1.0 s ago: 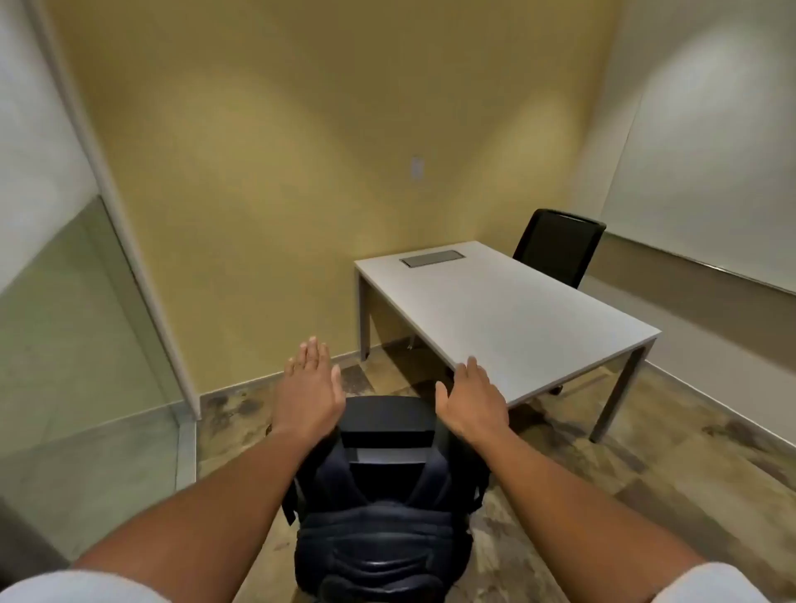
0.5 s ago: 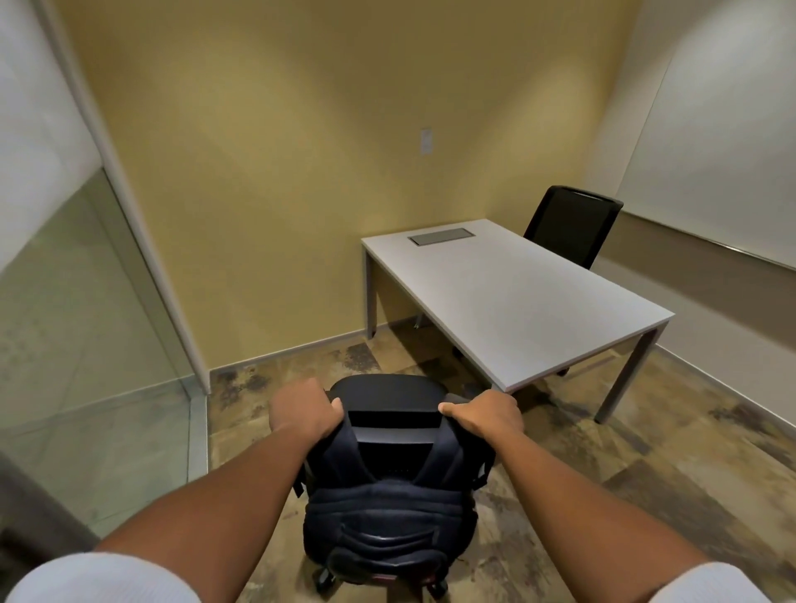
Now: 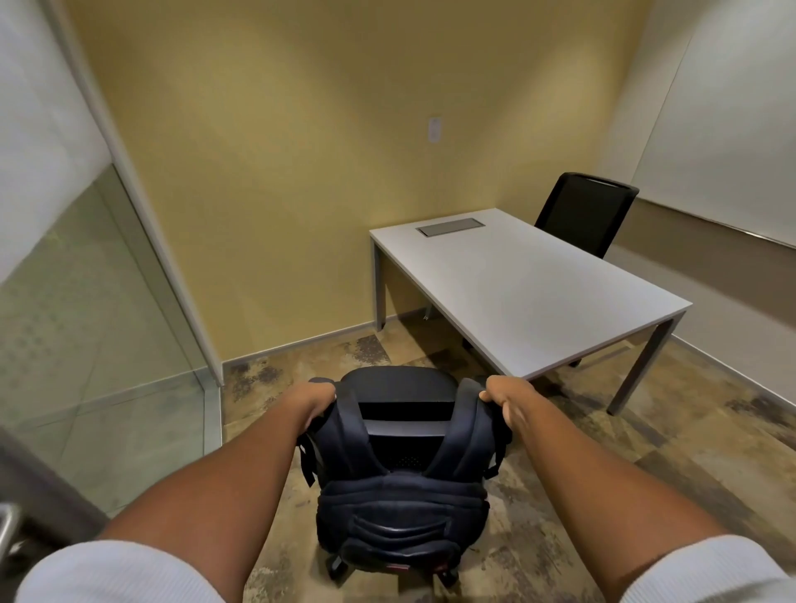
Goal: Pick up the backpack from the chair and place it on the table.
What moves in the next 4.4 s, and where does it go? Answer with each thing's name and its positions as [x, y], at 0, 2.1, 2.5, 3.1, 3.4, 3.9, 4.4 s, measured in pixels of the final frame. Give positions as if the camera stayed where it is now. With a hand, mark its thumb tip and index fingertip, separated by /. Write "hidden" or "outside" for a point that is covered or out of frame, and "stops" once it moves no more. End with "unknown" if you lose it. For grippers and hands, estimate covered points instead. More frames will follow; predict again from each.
black backpack with red logo: [402, 504] [400, 510] [359, 546] [213, 456] [189, 379] [259, 236] [271, 200]
left hand: [323, 398]/[324, 408] [234, 379]/[287, 398] [189, 292]/[213, 338] outside/[43, 206] outside/[26, 143] [81, 35]/[123, 88] [156, 76]/[182, 106]

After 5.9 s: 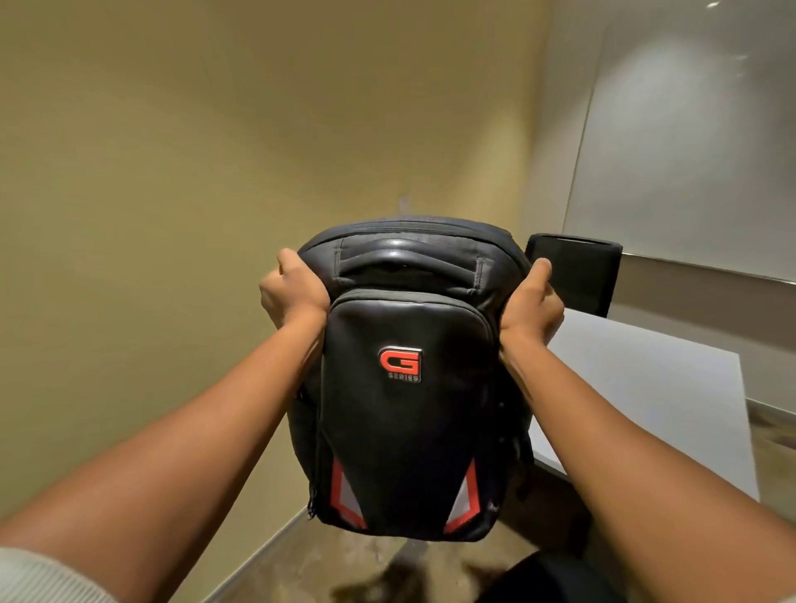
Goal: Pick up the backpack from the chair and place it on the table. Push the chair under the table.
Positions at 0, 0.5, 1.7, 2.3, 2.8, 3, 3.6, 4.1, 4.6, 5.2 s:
black backpack with red logo: [404, 385] [395, 340] [410, 285] [403, 297] [401, 303] [404, 298] [408, 300] [410, 297] [412, 289] [410, 287]
left hand: [281, 256]/[306, 281] [300, 235]/[319, 252] [362, 217]/[364, 223] [367, 242]/[366, 245] [375, 253]/[374, 258] [378, 251]/[377, 255] [383, 255]/[388, 259] [387, 258]/[397, 261] [384, 256]/[386, 262] [388, 272]/[390, 269]
right hand: [545, 263]/[509, 290] [481, 241]/[460, 259] [450, 215]/[443, 219] [431, 230]/[425, 234] [431, 242]/[430, 244] [434, 239]/[431, 240] [444, 245]/[439, 250] [448, 250]/[442, 258] [438, 257]/[443, 259] [432, 280]/[445, 273]

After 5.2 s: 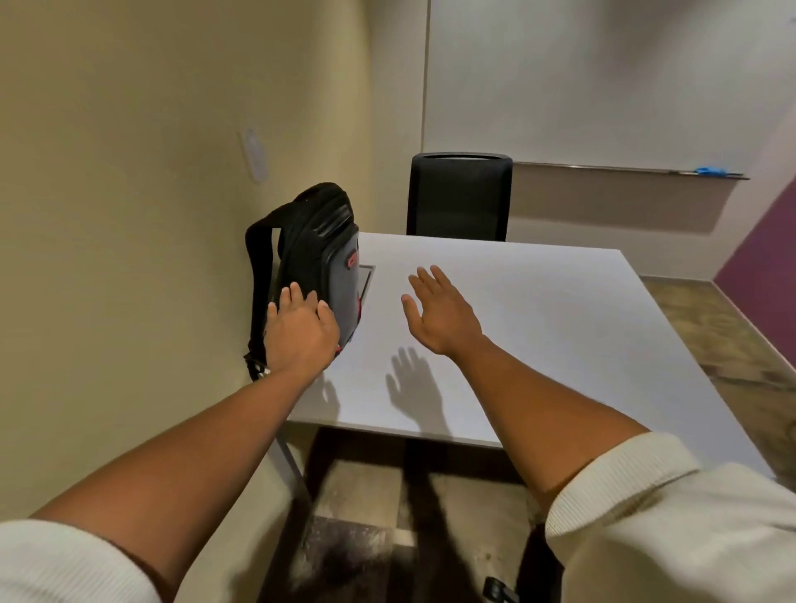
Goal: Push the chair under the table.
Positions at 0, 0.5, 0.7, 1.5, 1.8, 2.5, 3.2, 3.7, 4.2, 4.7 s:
black office chair with armrests: [535, 572] [535, 572] [535, 572] [535, 572] [535, 572] [535, 572] [535, 572] [535, 572] outside outside
left hand: [318, 304]/[309, 290] [407, 394]/[389, 373] [476, 451]/[450, 418] [723, 501]/[667, 456] outside/[795, 530] outside outside outside outside outside
right hand: [406, 296]/[414, 272] [535, 389]/[536, 355] [626, 452]/[619, 407] outside outside outside outside outside outside outside

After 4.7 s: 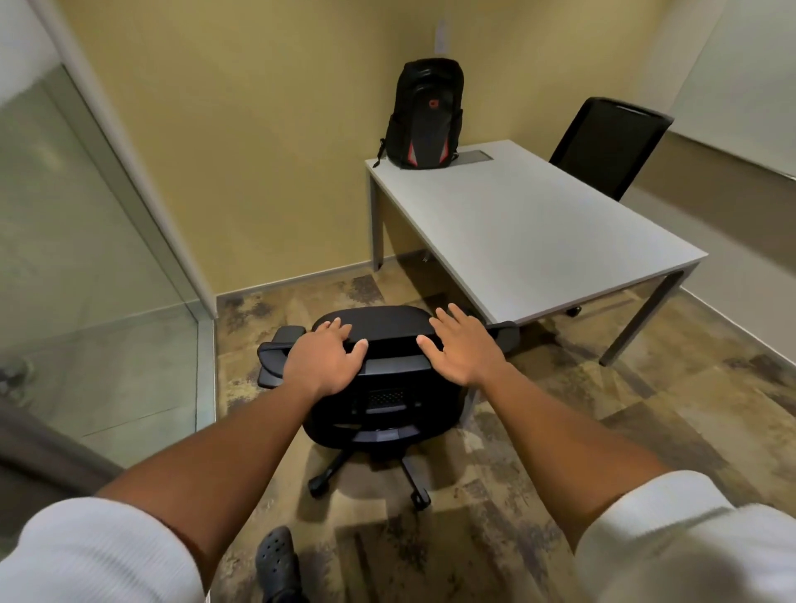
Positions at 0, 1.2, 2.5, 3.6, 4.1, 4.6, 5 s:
black office chair with armrests: [386, 379] [367, 341] [376, 299] [393, 286] [403, 277] [415, 270] [422, 269]
left hand: [363, 340]/[347, 323] [312, 254]/[306, 243] [315, 183]/[320, 178] [339, 159]/[353, 159] [352, 148]/[366, 146] [370, 142]/[382, 142] [379, 140]/[391, 140]
right hand: [422, 335]/[433, 316] [347, 264]/[388, 266] [333, 189]/[362, 205] [353, 159]/[383, 179] [364, 151]/[387, 174] [380, 144]/[403, 165] [390, 142]/[412, 163]

